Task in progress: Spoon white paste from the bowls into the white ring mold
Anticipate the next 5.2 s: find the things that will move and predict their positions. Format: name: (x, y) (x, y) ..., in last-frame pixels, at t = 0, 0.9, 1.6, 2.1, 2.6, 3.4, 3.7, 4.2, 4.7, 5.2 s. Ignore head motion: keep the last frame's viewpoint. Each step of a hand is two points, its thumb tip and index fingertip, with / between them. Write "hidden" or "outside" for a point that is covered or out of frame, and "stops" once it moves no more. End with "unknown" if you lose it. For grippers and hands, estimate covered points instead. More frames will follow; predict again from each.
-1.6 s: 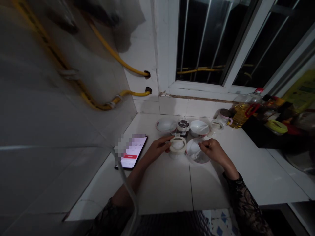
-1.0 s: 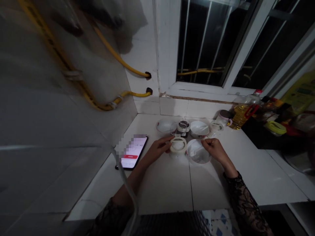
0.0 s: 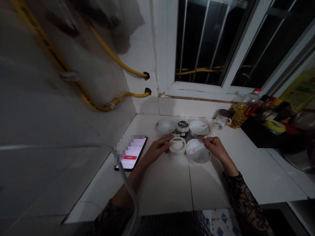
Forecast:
small white plastic spoon: (198, 146) (188, 141) (201, 140) (197, 149) (198, 151) (196, 152) (198, 150) (201, 141) (191, 144) (205, 151)
right hand: (201, 138)/(209, 147) (197, 136)/(198, 147) (204, 136)/(211, 145) (196, 146)/(202, 154) (198, 147)/(206, 155) (196, 144)/(207, 150) (200, 141)/(209, 149) (205, 134)/(210, 145) (192, 143)/(193, 149) (206, 145)/(216, 151)

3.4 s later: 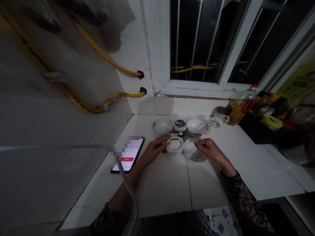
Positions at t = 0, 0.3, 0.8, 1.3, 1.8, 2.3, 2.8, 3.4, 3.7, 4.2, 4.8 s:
small white plastic spoon: (193, 151) (196, 148) (199, 139) (188, 143) (202, 150) (198, 153) (200, 145) (198, 138) (186, 143) (190, 140) (198, 140)
right hand: (194, 143)/(205, 149) (197, 140)/(207, 148) (202, 132)/(208, 144) (189, 142)/(191, 148) (204, 143)/(214, 149) (199, 144)/(211, 149) (203, 136)/(213, 144) (203, 132)/(209, 143) (190, 141)/(192, 147) (197, 133)/(203, 145) (199, 137)/(202, 145)

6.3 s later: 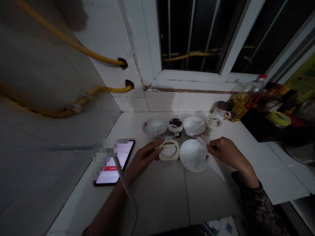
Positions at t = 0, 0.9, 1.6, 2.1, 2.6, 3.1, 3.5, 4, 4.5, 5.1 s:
small white plastic spoon: (206, 149) (190, 155) (196, 149) (180, 154) (195, 143) (186, 143) (184, 144) (184, 146) (188, 148) (191, 152)
right hand: (208, 147)/(215, 156) (189, 151)/(201, 158) (199, 140)/(210, 149) (182, 155)/(187, 161) (199, 138)/(210, 150) (194, 137)/(199, 151) (189, 138)/(200, 149) (190, 141)/(200, 153) (194, 147)/(199, 156) (193, 151)/(197, 156)

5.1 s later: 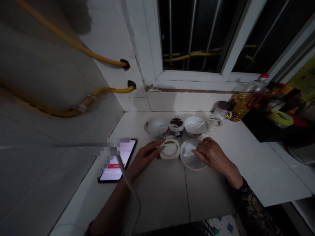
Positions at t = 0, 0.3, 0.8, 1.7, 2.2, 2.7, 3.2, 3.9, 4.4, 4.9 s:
small white plastic spoon: (191, 151) (189, 160) (193, 156) (193, 151) (190, 153) (193, 141) (183, 148) (198, 139) (200, 161) (202, 144)
left hand: (161, 149)/(165, 140) (161, 149)/(165, 140) (161, 149)/(164, 140) (161, 149)/(164, 140) (161, 149)/(165, 140) (161, 149)/(165, 140) (161, 149)/(166, 141) (166, 148)/(166, 142) (158, 142)/(160, 140) (156, 144)/(159, 140)
right hand: (192, 150)/(197, 155) (190, 156)/(197, 161) (195, 149)/(204, 158) (194, 145)/(204, 155) (191, 145)/(205, 152) (200, 138)/(208, 151) (189, 148)/(193, 156) (206, 135)/(213, 149) (202, 151)/(212, 161) (203, 147)/(210, 155)

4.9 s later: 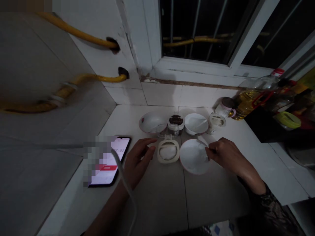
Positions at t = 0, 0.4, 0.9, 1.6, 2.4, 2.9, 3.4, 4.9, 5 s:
small white plastic spoon: (205, 147) (191, 162) (196, 156) (192, 160) (189, 144) (181, 151) (179, 153) (191, 155) (194, 164)
right hand: (206, 150)/(213, 160) (193, 162)/(205, 169) (198, 149)/(212, 154) (193, 152)/(208, 156) (198, 144)/(205, 159) (189, 148)/(197, 163) (183, 148)/(198, 156) (192, 160)/(197, 162) (194, 162)/(199, 165)

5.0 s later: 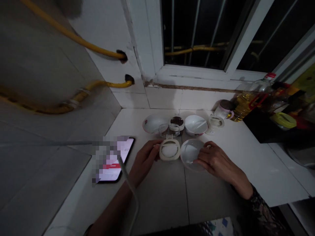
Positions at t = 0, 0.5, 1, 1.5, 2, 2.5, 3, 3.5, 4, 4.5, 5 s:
small white plastic spoon: (193, 161) (195, 155) (204, 155) (189, 162) (200, 157) (194, 159) (194, 154) (195, 157) (188, 143) (178, 153) (179, 148)
right hand: (193, 159)/(198, 162) (196, 154)/(201, 157) (203, 148)/(210, 156) (188, 152)/(198, 163) (198, 148)/(210, 157) (193, 150)/(209, 156) (194, 145)/(207, 153) (196, 148)/(211, 155) (197, 137)/(204, 149) (181, 155)/(185, 159) (182, 142)/(194, 153)

